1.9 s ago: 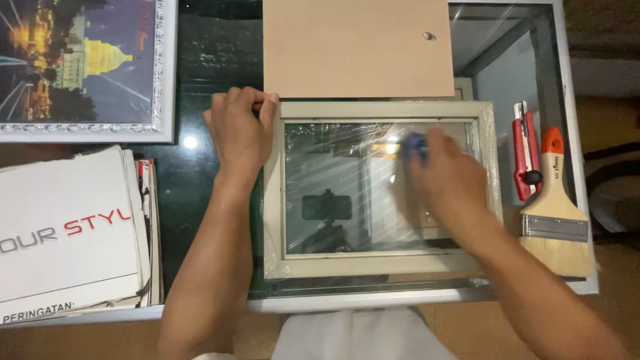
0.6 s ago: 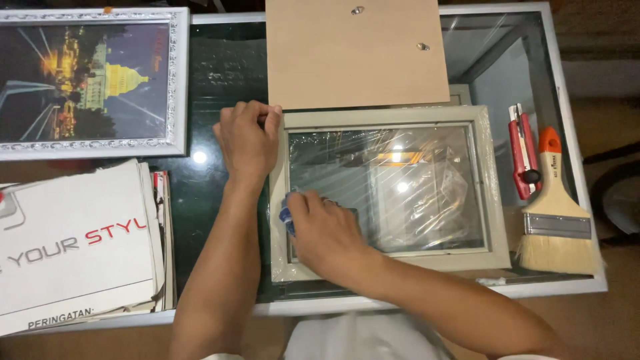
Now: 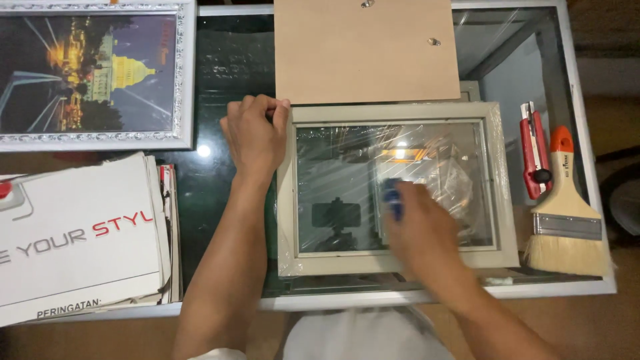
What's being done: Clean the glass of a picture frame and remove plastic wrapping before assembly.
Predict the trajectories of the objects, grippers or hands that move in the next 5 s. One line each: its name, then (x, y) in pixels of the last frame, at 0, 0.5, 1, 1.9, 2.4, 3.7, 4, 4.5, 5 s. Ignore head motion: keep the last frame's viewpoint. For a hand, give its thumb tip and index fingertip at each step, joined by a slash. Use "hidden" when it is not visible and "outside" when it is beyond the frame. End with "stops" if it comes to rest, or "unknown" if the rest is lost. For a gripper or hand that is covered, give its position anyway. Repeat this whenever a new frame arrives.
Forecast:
blue cleaning cloth: (393, 198) (470, 179) (306, 143) (326, 245) (331, 175) (389, 156) (411, 231) (317, 170) (479, 145)
right hand: (390, 208)/(396, 188) (468, 193)/(482, 176) (321, 148)/(307, 133) (338, 249)/(320, 240) (351, 182)/(333, 170) (407, 166)/(389, 147) (437, 249)/(407, 224) (326, 180)/(331, 163) (476, 158)/(491, 154)

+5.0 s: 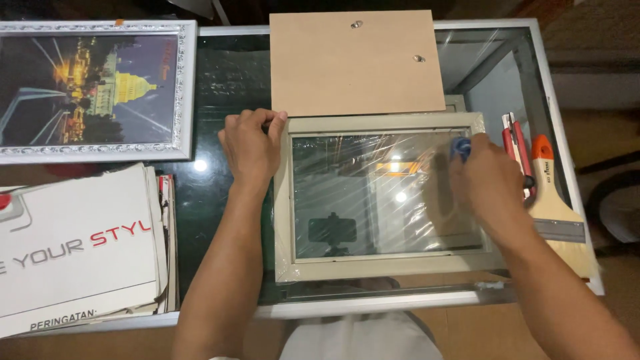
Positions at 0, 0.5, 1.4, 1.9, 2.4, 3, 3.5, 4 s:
blue cleaning cloth: (460, 149) (294, 147) (376, 235) (347, 247) (411, 80) (465, 121) (319, 159) (425, 141)
cream plastic-wrapped picture frame: (385, 194) (386, 194) (400, 170) (394, 183) (385, 196) (385, 199) (382, 195) (379, 194)
brown backing board: (355, 62) (355, 62) (355, 62) (355, 62) (343, 53) (352, 64) stops
left hand: (286, 116)/(278, 123) (278, 119)/(277, 125) (290, 124)/(288, 124) (290, 124)/(278, 93) (295, 132)/(285, 107) (293, 131)/(278, 103) (285, 120)/(280, 118) (285, 123)/(277, 122)
right hand: (458, 162)/(472, 157) (314, 157)/(303, 142) (397, 251)/(376, 228) (366, 262)/(346, 239) (414, 72)/(412, 49) (461, 108)/(459, 102) (324, 168)/(320, 148) (420, 147)/(437, 142)

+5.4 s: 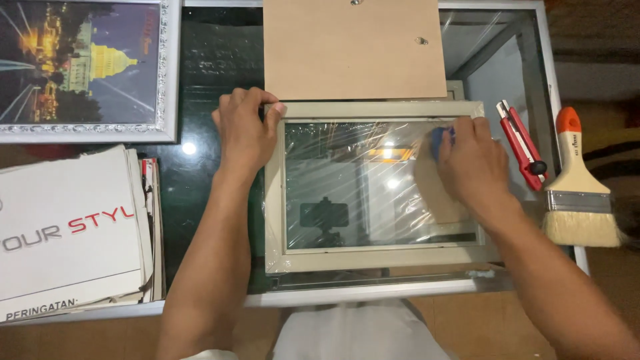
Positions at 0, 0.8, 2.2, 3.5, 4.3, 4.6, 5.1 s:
blue cleaning cloth: (441, 141) (449, 142) (432, 234) (336, 235) (291, 146) (383, 141) (283, 170)
left hand: (282, 108)/(275, 107) (280, 109)/(274, 107) (293, 116)/(286, 104) stops
right hand: (445, 137)/(458, 138) (435, 146)/(461, 137) (454, 253)/(425, 221) (358, 239)/(336, 229) (306, 146)/(295, 135) (393, 149)/(384, 134) (298, 182)/(293, 168)

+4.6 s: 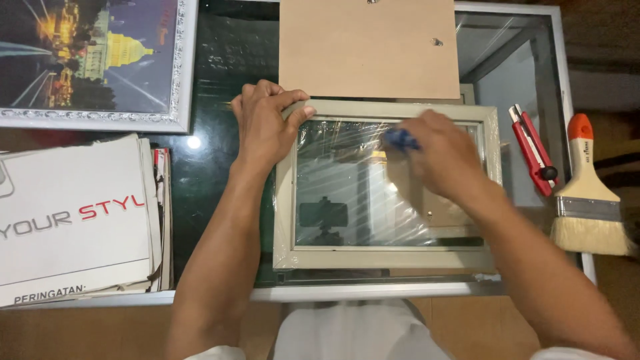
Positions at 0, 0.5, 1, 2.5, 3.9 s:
blue cleaning cloth: (399, 140) (298, 164) (434, 170) (470, 154) (467, 135)
right hand: (408, 148)/(399, 132) (312, 177)/(308, 162) (436, 188)/(445, 170) (468, 165)/(481, 153) (469, 139)/(481, 139)

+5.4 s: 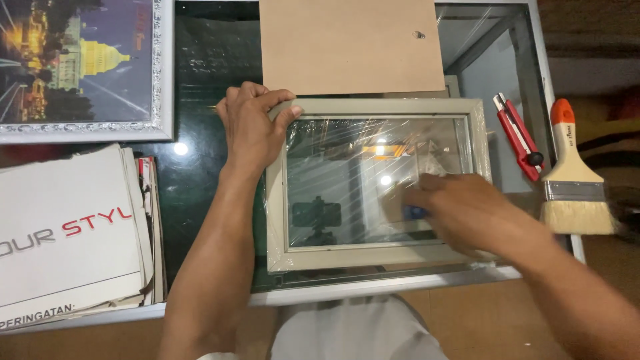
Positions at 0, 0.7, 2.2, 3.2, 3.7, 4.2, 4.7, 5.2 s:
blue cleaning cloth: (414, 211) (451, 182) (460, 143) (371, 139) (314, 239) (310, 229) (305, 219) (327, 147)
right hand: (435, 217)/(421, 210) (464, 191)/(446, 173) (464, 146)/(466, 146) (379, 152)/(374, 138) (327, 234)/(321, 233) (318, 243)/(314, 243) (321, 218)/(316, 219) (340, 157)/(334, 143)

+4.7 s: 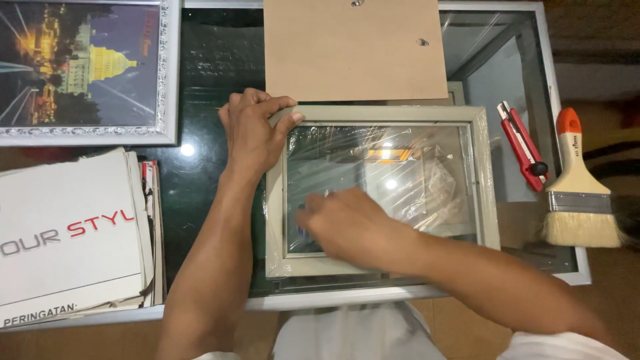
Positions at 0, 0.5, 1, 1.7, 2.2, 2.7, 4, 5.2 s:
blue cleaning cloth: (302, 222) (326, 151) (396, 149) (447, 134) (437, 161) (381, 189) (458, 138) (302, 158)
right hand: (318, 221)/(313, 222) (338, 160)/(333, 147) (400, 157)/(394, 140) (449, 144)/(450, 134) (445, 171)/(438, 149) (399, 209)/(388, 187) (463, 146)/(471, 132) (313, 173)/(315, 153)

